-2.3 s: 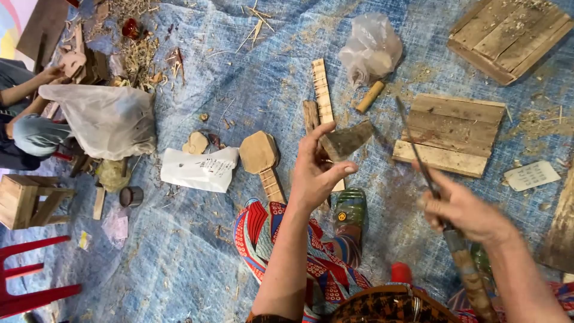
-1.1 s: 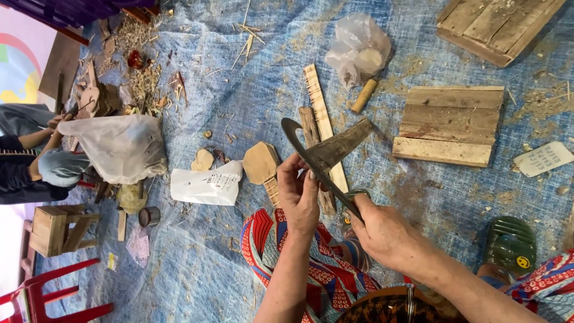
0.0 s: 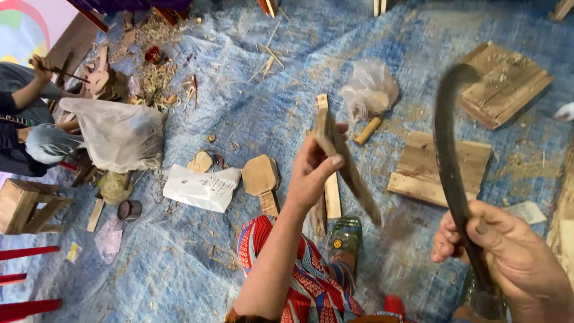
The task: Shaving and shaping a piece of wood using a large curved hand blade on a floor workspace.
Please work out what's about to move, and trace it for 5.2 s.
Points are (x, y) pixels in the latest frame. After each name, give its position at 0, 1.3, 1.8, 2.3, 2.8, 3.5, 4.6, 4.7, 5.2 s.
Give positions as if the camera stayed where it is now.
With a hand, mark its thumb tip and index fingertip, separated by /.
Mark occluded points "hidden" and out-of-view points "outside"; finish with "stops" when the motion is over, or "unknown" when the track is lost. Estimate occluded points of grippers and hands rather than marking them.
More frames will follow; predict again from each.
curved blade with wooden handle: (457, 205) (545, 228) (460, 236) (397, 214) (363, 190) (374, 187) stops
dark weathered wood plank: (346, 166) (384, 138) (362, 138) (365, 151) (358, 146) (357, 143) (361, 142) stops
left hand: (343, 162)/(340, 128) (387, 130)/(386, 95) (354, 133)/(339, 105) (350, 160)/(334, 125) (343, 163)/(327, 133) (351, 163)/(334, 133) (350, 166)/(334, 134) (351, 167)/(336, 135) (354, 165)/(339, 134)
right hand: (470, 221)/(453, 227) (514, 234)/(534, 196) (468, 248)/(444, 219) (407, 214)/(384, 185) (373, 198)/(354, 189) (387, 197)/(363, 190) (392, 201)/(366, 191) (385, 197)/(362, 195) (386, 201)/(366, 194)

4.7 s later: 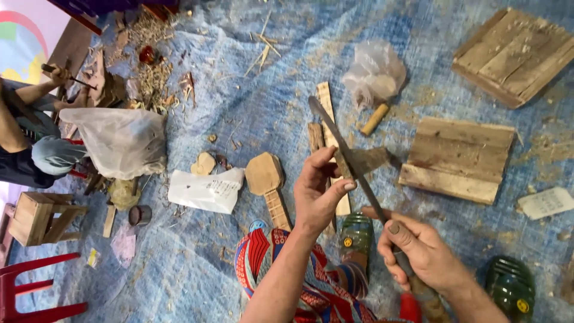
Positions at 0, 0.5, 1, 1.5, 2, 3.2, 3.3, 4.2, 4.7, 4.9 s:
right hand: (394, 222)/(367, 214) (394, 226)/(372, 212) (395, 228)/(371, 214) (396, 229)/(373, 212) (403, 234)/(375, 216) (398, 235)/(376, 216) (399, 228)/(375, 214) (396, 230)/(377, 213) (398, 230)/(374, 217) (404, 221)/(372, 214)

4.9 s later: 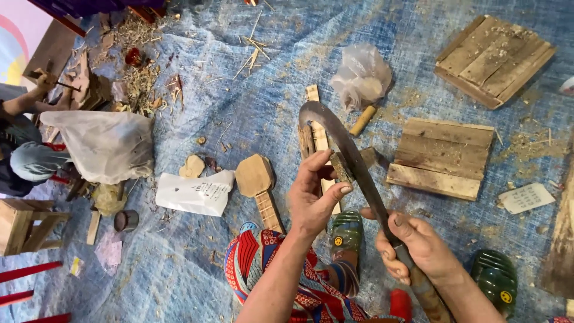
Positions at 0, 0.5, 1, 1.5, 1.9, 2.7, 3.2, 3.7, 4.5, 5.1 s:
curved blade with wooden handle: (378, 206) (373, 205) (374, 205) (374, 205) (379, 205) (374, 194) (375, 180) (372, 192) (374, 201) (377, 207)
left hand: (349, 190)/(331, 154) (349, 189)/(330, 155) (348, 191)/(329, 155) (351, 188)/(331, 152) (349, 187)/(329, 153) (341, 185)/(326, 151) (347, 188)/(330, 155) (361, 190)/(343, 153) (361, 182)/(360, 147) (357, 179)/(350, 146)
right hand: (395, 216)/(364, 210) (394, 222)/(363, 214) (391, 217)/(363, 211) (390, 225)/(367, 212) (384, 219)/(375, 204) (378, 209)/(359, 155) (368, 197)/(355, 146) (360, 219)/(350, 160) (363, 227)/(359, 165) (359, 225)/(357, 166)

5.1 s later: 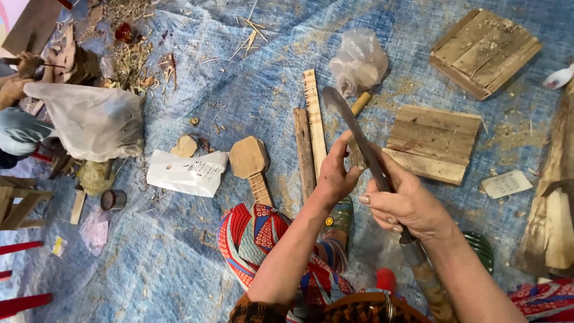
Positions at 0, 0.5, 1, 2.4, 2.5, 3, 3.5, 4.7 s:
curved blade with wooden handle: (382, 183) (388, 183) (380, 182) (377, 177) (376, 173) (375, 175) (365, 183) (362, 185)
dark weathered wood plank: (357, 155) (360, 153) (356, 152) (351, 148) (351, 147) (354, 146) (345, 144) (346, 145)
left hand: (358, 161)/(352, 129) (363, 168)/(355, 129) (361, 167)/(348, 131) (358, 162)/(342, 131) (358, 159)/(344, 127) (358, 167)/(335, 132) (341, 171)/(316, 141) (345, 175)/(319, 141)
right hand: (364, 201)/(363, 144) (370, 208)/(366, 153) (363, 200)/(357, 147) (362, 191)/(356, 155) (363, 188)/(359, 152) (366, 190)/(360, 143) (358, 200)/(354, 151) (354, 202)/(347, 155)

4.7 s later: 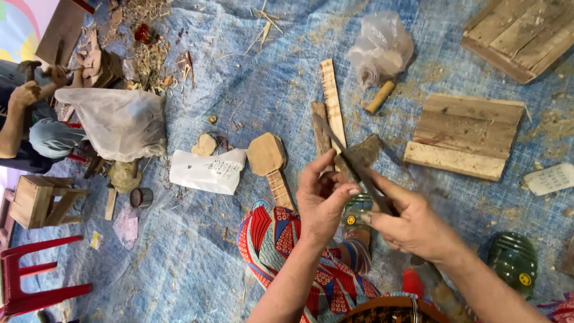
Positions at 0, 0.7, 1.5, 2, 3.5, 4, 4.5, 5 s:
curved blade with wooden handle: (378, 199) (382, 200) (392, 195) (391, 199) (387, 203) (401, 205) (386, 203) (386, 198)
left hand: (360, 188)/(331, 151) (360, 192)/(340, 156) (364, 184)/(337, 149) (367, 188)/(347, 151) (366, 188)/(347, 152) (376, 195)/(354, 156) (367, 197)/(345, 159) (354, 176)/(357, 137)
right hand: (370, 218)/(362, 166) (374, 222)/(369, 167) (381, 215)/(369, 165) (380, 221)/(374, 165) (374, 221)/(369, 164) (388, 234)/(374, 171) (377, 224)/(367, 164) (374, 217)/(367, 156)

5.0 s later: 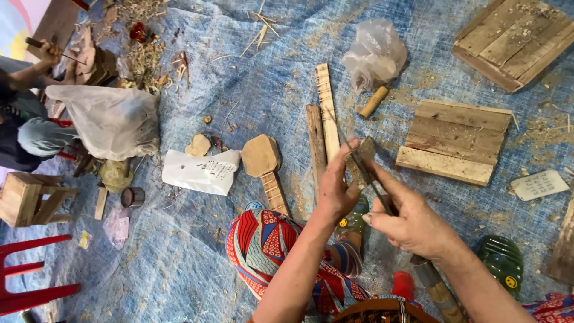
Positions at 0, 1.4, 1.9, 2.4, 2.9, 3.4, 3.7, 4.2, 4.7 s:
curved blade with wooden handle: (383, 200) (386, 196) (387, 197) (387, 196) (391, 198) (390, 180) (389, 181) (382, 170) (379, 181)
dark weathered wood plank: (361, 159) (363, 164) (364, 163) (361, 167) (362, 175) (364, 153) (362, 155) (363, 138) (365, 136)
left hand: (351, 178)/(356, 140) (348, 188)/(358, 146) (350, 183)/(360, 142) (351, 183)/(355, 142) (354, 181)/(360, 141) (358, 163)/(356, 131) (363, 161)/(357, 130) (335, 151)/(327, 132) (337, 158)/(330, 139)
right hand: (371, 218)/(365, 159) (374, 218)/(368, 166) (376, 222)/(367, 165) (374, 218)/(362, 164) (376, 220)/(362, 167) (374, 196)/(366, 148) (373, 198)/(367, 149) (371, 180)/(365, 135) (379, 197)/(366, 165)

